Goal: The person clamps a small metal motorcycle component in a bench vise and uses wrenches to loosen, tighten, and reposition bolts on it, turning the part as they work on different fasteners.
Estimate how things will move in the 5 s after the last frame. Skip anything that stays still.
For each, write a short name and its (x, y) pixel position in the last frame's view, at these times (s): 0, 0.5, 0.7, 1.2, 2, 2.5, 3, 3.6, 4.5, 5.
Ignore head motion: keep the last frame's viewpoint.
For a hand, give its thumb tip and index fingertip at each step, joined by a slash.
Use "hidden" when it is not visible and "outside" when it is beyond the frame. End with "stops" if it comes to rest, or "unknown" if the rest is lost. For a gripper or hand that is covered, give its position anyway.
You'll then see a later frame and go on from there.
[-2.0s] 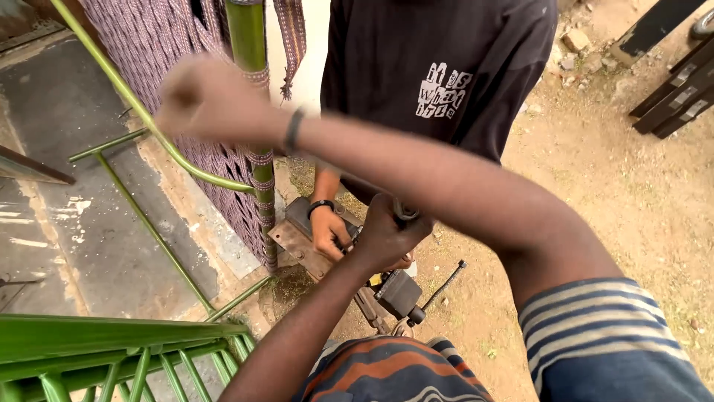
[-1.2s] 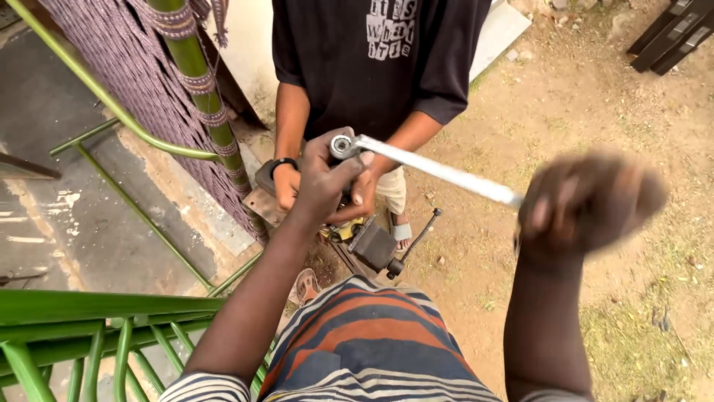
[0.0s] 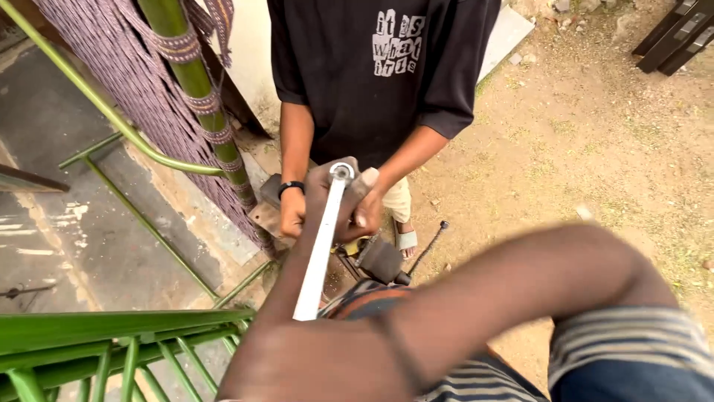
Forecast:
silver offset ring wrench: (314, 281) (461, 177) (432, 107) (263, 106) (474, 194) (323, 71) (314, 254) (444, 89) (530, 138) (473, 215)
puller tool with long black screw and silver crossbar: (343, 183) (335, 175) (337, 176) (335, 181) (331, 173) (339, 182) (335, 182) (349, 175) (354, 191) (356, 186)
left hand: (369, 179)/(356, 191) (354, 175)/(354, 184) (325, 166)/(345, 183) (351, 171)/(352, 169) (346, 164)/(344, 171) (351, 174)/(340, 180) (355, 172)/(352, 177) (362, 173)/(364, 173) (381, 191)/(378, 198) (378, 191)/(383, 178)
right hand: outside/(282, 390) (584, 189)/(552, 212) (538, 45)/(505, 56) (171, 56)/(187, 39) (537, 263)/(507, 259) outside/(314, 8) (281, 370)/(283, 351) (516, 34)/(475, 58) (593, 83)/(567, 109) (477, 259)/(449, 254)

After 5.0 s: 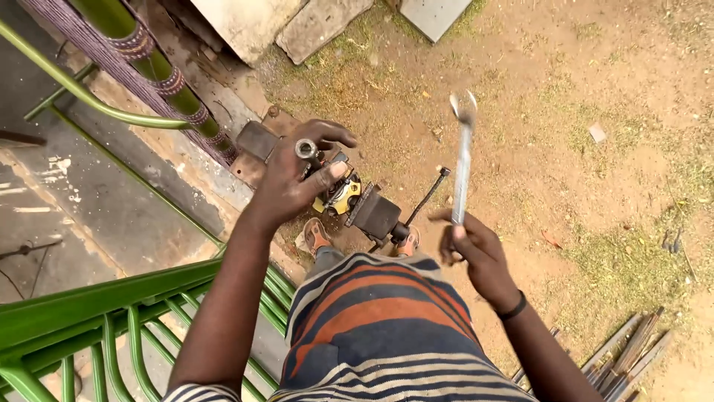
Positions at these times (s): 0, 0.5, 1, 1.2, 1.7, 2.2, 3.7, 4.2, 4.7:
silver offset ring wrench: (461, 179) (341, 268) (355, 244) (364, 229) (405, 255) (410, 223) (417, 231) (389, 251) (386, 251)
puller tool with long black screw and silver crossbar: (316, 164) (324, 158) (323, 157) (322, 153) (322, 153) (330, 152) (336, 160) stops
left hand: (341, 172)/(350, 149) (358, 155)/(368, 141) (360, 153)/(365, 158) (363, 155)/(366, 167) (336, 175)/(351, 154) (307, 165)/(320, 156) (288, 143)/(316, 164) stops
right hand: (462, 229)/(433, 222) (368, 266)/(372, 274) (376, 240)/(376, 255) (379, 235)/(379, 249) (414, 271)/(420, 277) (430, 270)/(411, 253) (417, 285)/(402, 265) (421, 286)/(411, 283) (416, 285)/(406, 278)

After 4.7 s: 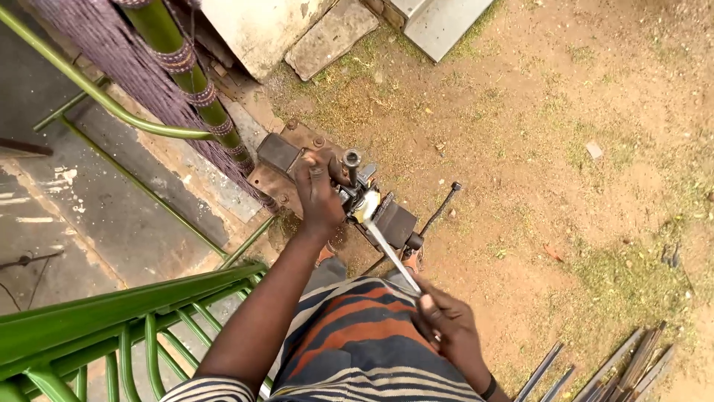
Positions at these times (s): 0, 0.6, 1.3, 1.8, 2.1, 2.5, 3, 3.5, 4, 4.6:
silver offset ring wrench: (398, 262) (435, 205) (441, 195) (470, 240) (473, 242) (463, 247) (462, 238) (451, 239) (464, 281) hidden
puller tool with long black screw and silver crossbar: (353, 176) (336, 177) (337, 174) (308, 164) (300, 154) (306, 155) (281, 160) (289, 167) (299, 186) (329, 181)
left hand: (309, 158)/(333, 173) (320, 173)/(353, 191) (333, 187)/(349, 197) (306, 181)/(323, 182) (286, 166)/(302, 173) (358, 145)/(352, 152) (298, 146)/(302, 145) (319, 155)/(309, 152) (335, 197)/(318, 177) (370, 192)/(361, 177)
right hand: (429, 295)/(418, 288) (435, 234)/(416, 239) (442, 226)/(431, 209) (473, 261)/(460, 251) (476, 264)/(464, 249) (467, 265)/(455, 256) (465, 259)/(455, 245) (456, 260)/(447, 248) (484, 265)/(464, 256) (336, 391)/(338, 369)

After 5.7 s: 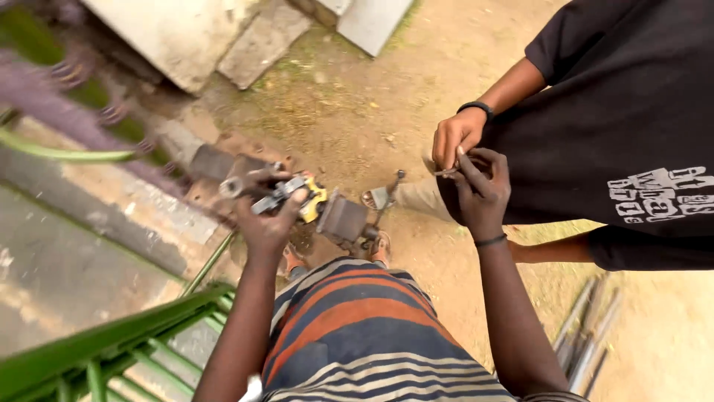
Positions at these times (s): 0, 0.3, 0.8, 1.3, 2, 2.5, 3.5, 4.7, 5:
puller tool with long black screw and silver crossbar: (266, 198) (284, 195) (269, 212) (274, 205) (285, 201) (277, 205) (279, 193) (281, 197) (288, 194)
small thin hex key: (446, 173) (415, 167) (316, 181) (309, 186) hidden hidden hidden (320, 194) (316, 200)
left hand: (297, 192)/(275, 176) (303, 205)/(286, 186) (307, 214)/(289, 186) (311, 211)/(291, 188) (311, 214)/(298, 188) (307, 212)/(292, 189) (304, 206)/(290, 192) (296, 220)/(285, 193) (311, 222)/(285, 189)
right hand: (455, 174)/(459, 151) (419, 170)/(423, 164) (325, 175)/(327, 174) (311, 180)/(312, 178) (315, 167)/(316, 186) (307, 179)/(313, 182) (302, 168)/(304, 182) (324, 199)/(322, 199) (320, 204)/(315, 203)

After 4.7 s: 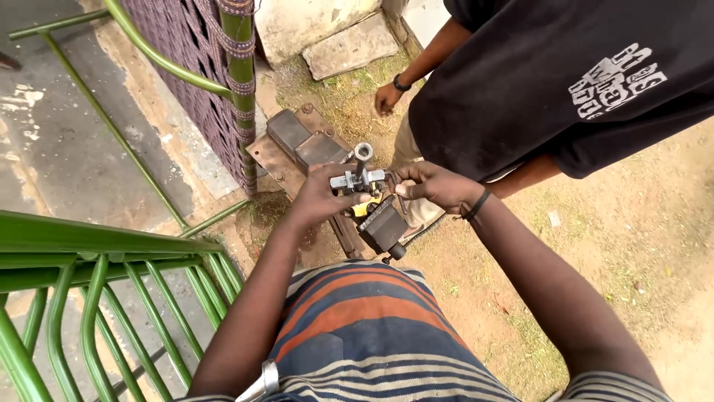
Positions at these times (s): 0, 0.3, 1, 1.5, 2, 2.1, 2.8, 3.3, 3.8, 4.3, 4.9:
puller tool with long black screw and silver crossbar: (359, 173) (360, 174) (367, 179) (359, 176) (348, 184) (347, 186) (362, 189) (368, 190) (361, 189) stops
small thin hex key: (393, 186) (391, 190) (393, 197) (394, 196) (384, 196) (383, 195) (396, 195) (392, 172) (381, 162) (372, 165) (387, 182)
left hand: (368, 198)/(360, 172) (370, 208)/(357, 169) (378, 210)/(365, 172) (374, 202)/(359, 171) (378, 204)/(369, 181) (377, 205)/(369, 186) (385, 218)/(377, 184) (393, 209)/(371, 182) (391, 206)/(364, 187) (384, 205)/(361, 189) (383, 207)/(362, 189)
right hand: (396, 193)/(390, 192) (395, 195)/(387, 192) (395, 213)/(389, 176) (396, 200)/(397, 189) (401, 199)/(391, 194) (396, 208)/(386, 195) (403, 192)/(402, 182) (398, 158)/(405, 155) (377, 151)/(386, 149) (364, 129)/(356, 141) (409, 168)/(402, 187)

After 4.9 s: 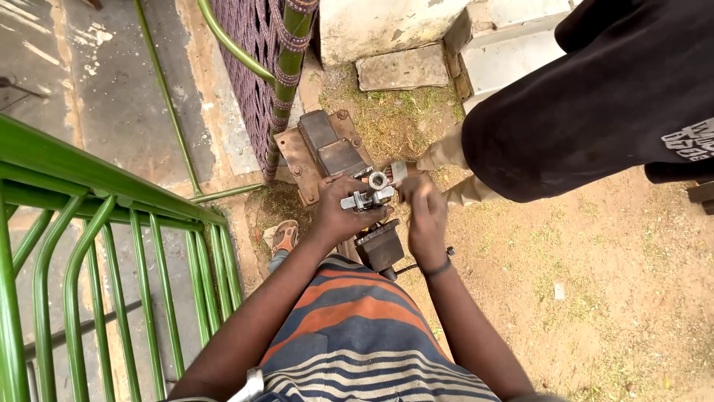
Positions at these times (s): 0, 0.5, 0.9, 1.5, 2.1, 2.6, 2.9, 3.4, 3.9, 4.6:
small thin hex key: (395, 188) (389, 167) hidden hidden (386, 173) (388, 166) (399, 184) (405, 191) (393, 187) (401, 181)
right hand: (420, 180)/(408, 197) (399, 154)/(394, 158) (392, 190)/(398, 190) (400, 195)/(397, 189) (393, 166)/(388, 161) (391, 153)/(392, 132) (413, 181)/(412, 185) (422, 201)/(426, 185) (397, 189)/(397, 183) (417, 174)/(402, 173)

